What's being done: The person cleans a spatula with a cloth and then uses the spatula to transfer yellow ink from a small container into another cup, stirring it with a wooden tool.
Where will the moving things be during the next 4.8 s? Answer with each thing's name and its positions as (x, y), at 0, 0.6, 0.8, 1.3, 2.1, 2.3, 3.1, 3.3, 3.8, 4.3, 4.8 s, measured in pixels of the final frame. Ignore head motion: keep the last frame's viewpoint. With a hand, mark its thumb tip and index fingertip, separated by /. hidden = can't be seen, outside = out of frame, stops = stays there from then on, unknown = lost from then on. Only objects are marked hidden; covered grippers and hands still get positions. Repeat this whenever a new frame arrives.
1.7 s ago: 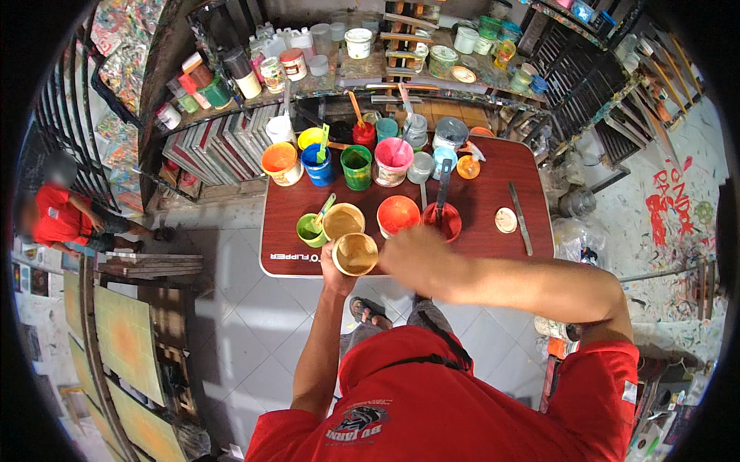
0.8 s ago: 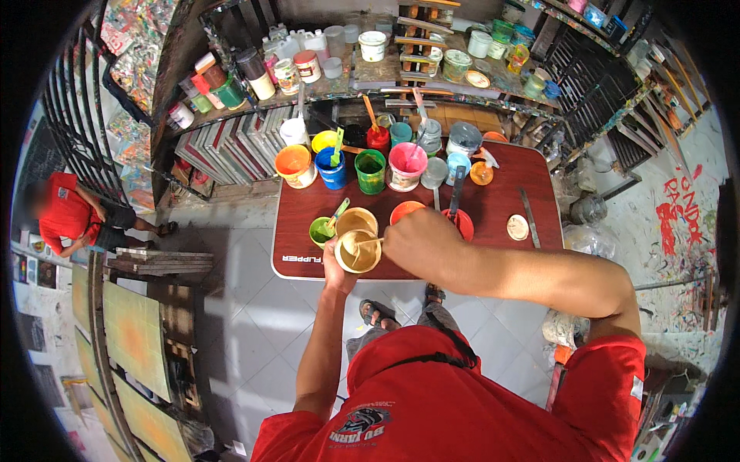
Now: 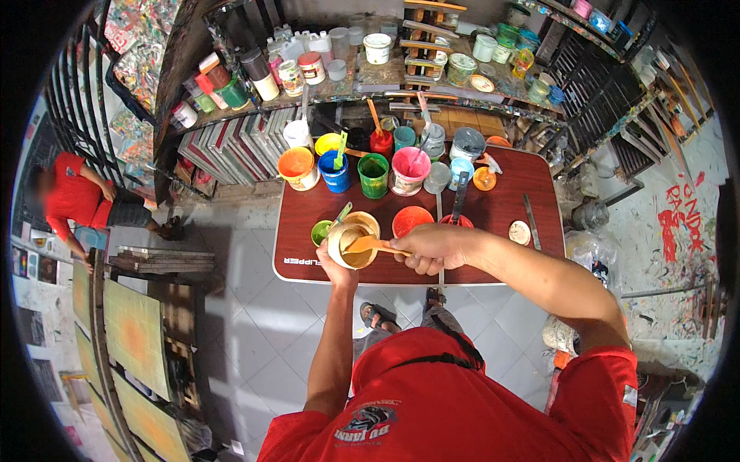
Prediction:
small white cup of ochre ink: (351, 245) (367, 249) (372, 250) (378, 251) (394, 236) (400, 229) (405, 221) (414, 223) (398, 228) (387, 233) (369, 249)
orange-yellow spatula: (375, 245) (382, 250) (382, 258) (385, 243) (419, 219) (436, 216) (436, 219) (447, 209) (434, 219) (414, 231) (381, 235)
left hand: (325, 240)/(339, 229) (345, 239)/(367, 228) (351, 241)/(375, 230) (352, 237)/(375, 228) (368, 224)/(391, 217) (375, 214)/(399, 208) (388, 206)/(409, 203) (394, 208)/(416, 206) (377, 215)/(401, 212) (364, 218)/(388, 213) (342, 235)/(365, 227)
right hand: (389, 246)/(403, 266) (407, 261)/(408, 258) (410, 262)/(412, 258) (409, 247)/(412, 244) (443, 227)/(446, 224) (460, 219)/(463, 217) (460, 233)/(462, 231) (471, 213)/(472, 212) (464, 234)/(465, 232) (431, 241)/(434, 238) (405, 240)/(408, 238)

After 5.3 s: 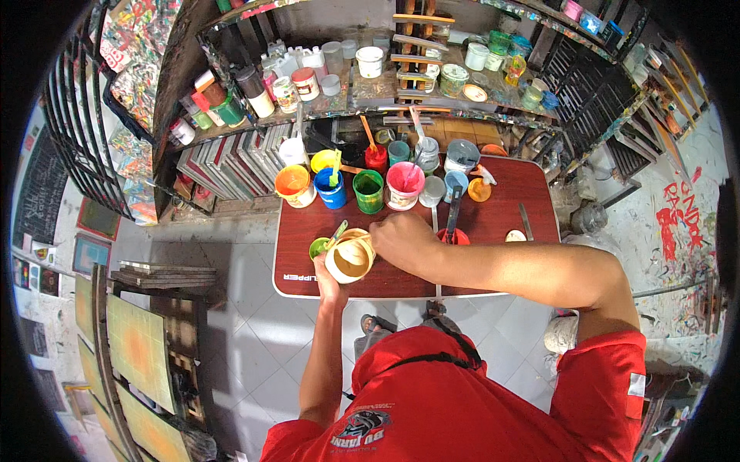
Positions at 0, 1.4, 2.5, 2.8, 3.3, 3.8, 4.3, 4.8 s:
small white cup of ochre ink: (348, 260) (341, 276) (340, 291) (338, 287) (328, 286) (307, 289) (319, 295) (312, 305)
orange-yellow spatula: (358, 240) (338, 274) (341, 290) (339, 290) (348, 304) (343, 298) (360, 304) (348, 308)
left hand: (321, 251)/(344, 242) (319, 268)/(338, 260) (317, 281)/(337, 272) (313, 280)/(331, 269) (304, 283)/(322, 269) (285, 292)/(302, 274) (296, 297)/(313, 280) (290, 306)/(306, 287)
right hand: (387, 245)/(388, 239) (366, 285)/(369, 281) (370, 310)/(373, 305) (367, 309)/(371, 303) (386, 314)/(381, 298) (392, 310)/(383, 288) (406, 309)/(397, 287) (388, 306)/(396, 320)

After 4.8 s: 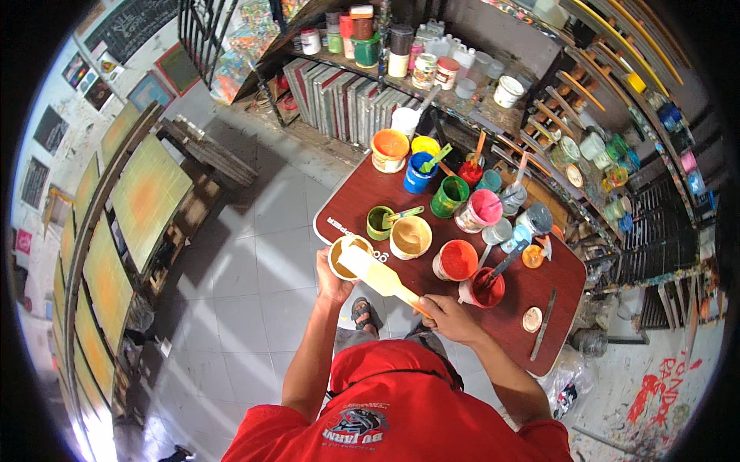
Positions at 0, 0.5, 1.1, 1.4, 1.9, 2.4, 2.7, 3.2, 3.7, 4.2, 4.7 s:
small white cup of ochre ink: (349, 258) (357, 256) (377, 259) (378, 252) (380, 255) (370, 268) (372, 274) (372, 278) (385, 275) (390, 271) (384, 264)
orange-yellow spatula: (385, 280) (404, 289) (408, 270) (406, 275) (432, 294) (432, 295) (438, 250) (424, 232) (421, 246) (418, 253) (415, 251)
left hand: (328, 246)/(354, 238) (334, 245)/(359, 239) (359, 244)/(384, 242) (360, 239)/(386, 235) (362, 241)/(387, 241) (357, 257)/(380, 257) (357, 256)/(379, 259) (362, 258)/(386, 263) (377, 257)/(397, 262) (380, 251)/(399, 256) (372, 249)/(391, 251)
right hand: (422, 299)/(417, 316) (441, 307)/(440, 325) (438, 310)/(445, 295) (428, 317)/(437, 299) (461, 330)/(471, 315) (458, 327)/(468, 313) (463, 276)/(469, 265) (440, 234)/(442, 233) (437, 247)/(437, 250) (429, 264)/(427, 269) (427, 276)/(425, 278)

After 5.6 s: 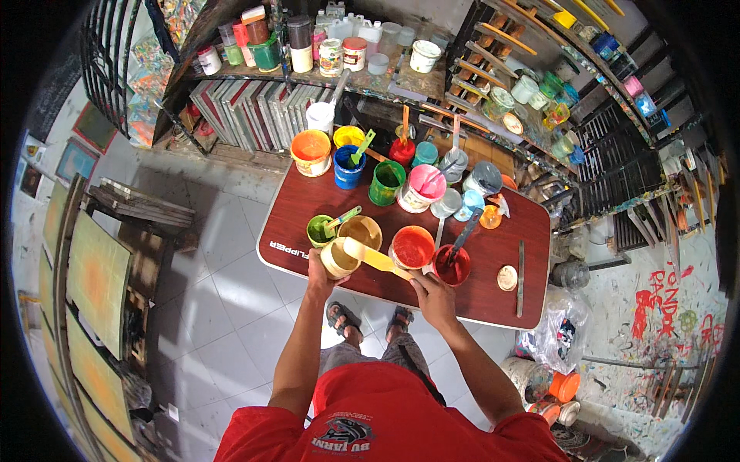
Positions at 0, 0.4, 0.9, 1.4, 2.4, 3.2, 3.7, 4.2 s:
small white cup of ochre ink: (340, 258) (335, 252) (335, 251) (337, 256) (336, 257) (342, 269) (348, 272) (348, 274)
orange-yellow spatula: (378, 260) (366, 264) (385, 268) (377, 263) (383, 272) (373, 284) (366, 269) (355, 292)
left hand: (319, 246)/(340, 245) (315, 241)/(340, 240) (317, 239)/(338, 240) (318, 244)/(342, 241) (314, 245)/(338, 244) (317, 258)/(337, 251) (326, 256)/(349, 251) (327, 260)/(352, 257)
right hand: (416, 283)/(414, 270) (409, 291)/(396, 274) (438, 289)/(421, 271) (423, 286)/(420, 274) (431, 296)/(429, 280) (406, 281)/(410, 289) (397, 288)/(400, 285) (380, 305)/(382, 302)

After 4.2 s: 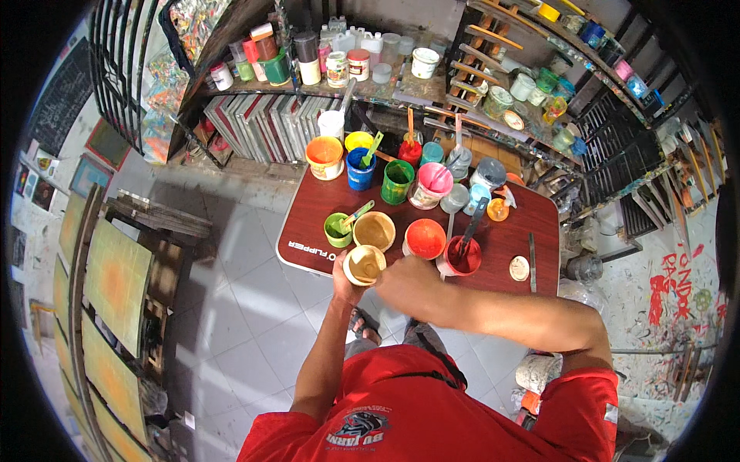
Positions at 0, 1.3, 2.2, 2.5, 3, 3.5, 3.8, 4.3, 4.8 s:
orange-yellow spatula: (371, 271) (372, 263) (369, 270) (368, 266) (377, 254) (373, 255) (385, 251) (387, 282) (368, 277)
left hand: (344, 252)/(367, 249) (355, 252)/(375, 252) (344, 251)/(369, 250) (348, 251)/(371, 249) (343, 250)/(367, 250) (339, 248)/(362, 249) (330, 246)/(348, 242) (334, 252)/(352, 250) (358, 262)/(362, 255)
right hand: (395, 282)/(397, 280) (402, 274)/(404, 272) (396, 281)/(399, 278) (397, 277)/(400, 273) (404, 267)/(406, 259) (398, 262)/(394, 247) (411, 256)/(415, 254) (415, 288)/(419, 279) (395, 278)/(392, 264)

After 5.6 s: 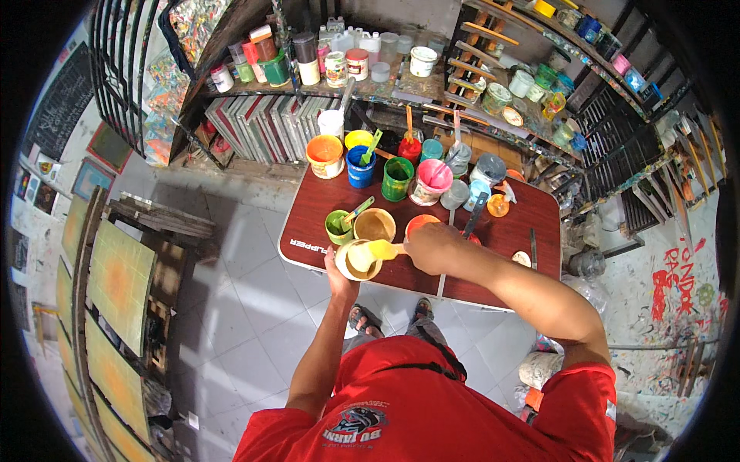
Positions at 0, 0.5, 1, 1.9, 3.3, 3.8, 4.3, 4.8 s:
small white cup of ochre ink: (357, 260) (358, 260) (365, 274) (364, 265) (360, 271) (365, 277) (362, 272) (360, 272)
orange-yellow spatula: (382, 249) (367, 265) (369, 263) (371, 252) (373, 266) (372, 292) (369, 272) (374, 260)
left hand: (330, 249)/(353, 240) (332, 248)/(352, 240) (340, 257)/(362, 254) (343, 250)/(362, 245) (346, 258)/(365, 255) (361, 270)/(370, 264) (343, 257)/(363, 255) (339, 256)/(357, 254)
right hand: (407, 252)/(420, 259) (393, 280)/(395, 277) (395, 279)/(400, 275) (402, 273)/(404, 274) (406, 275)/(410, 274) (405, 299)/(412, 300) (405, 289)/(408, 284) (407, 279)/(410, 276)

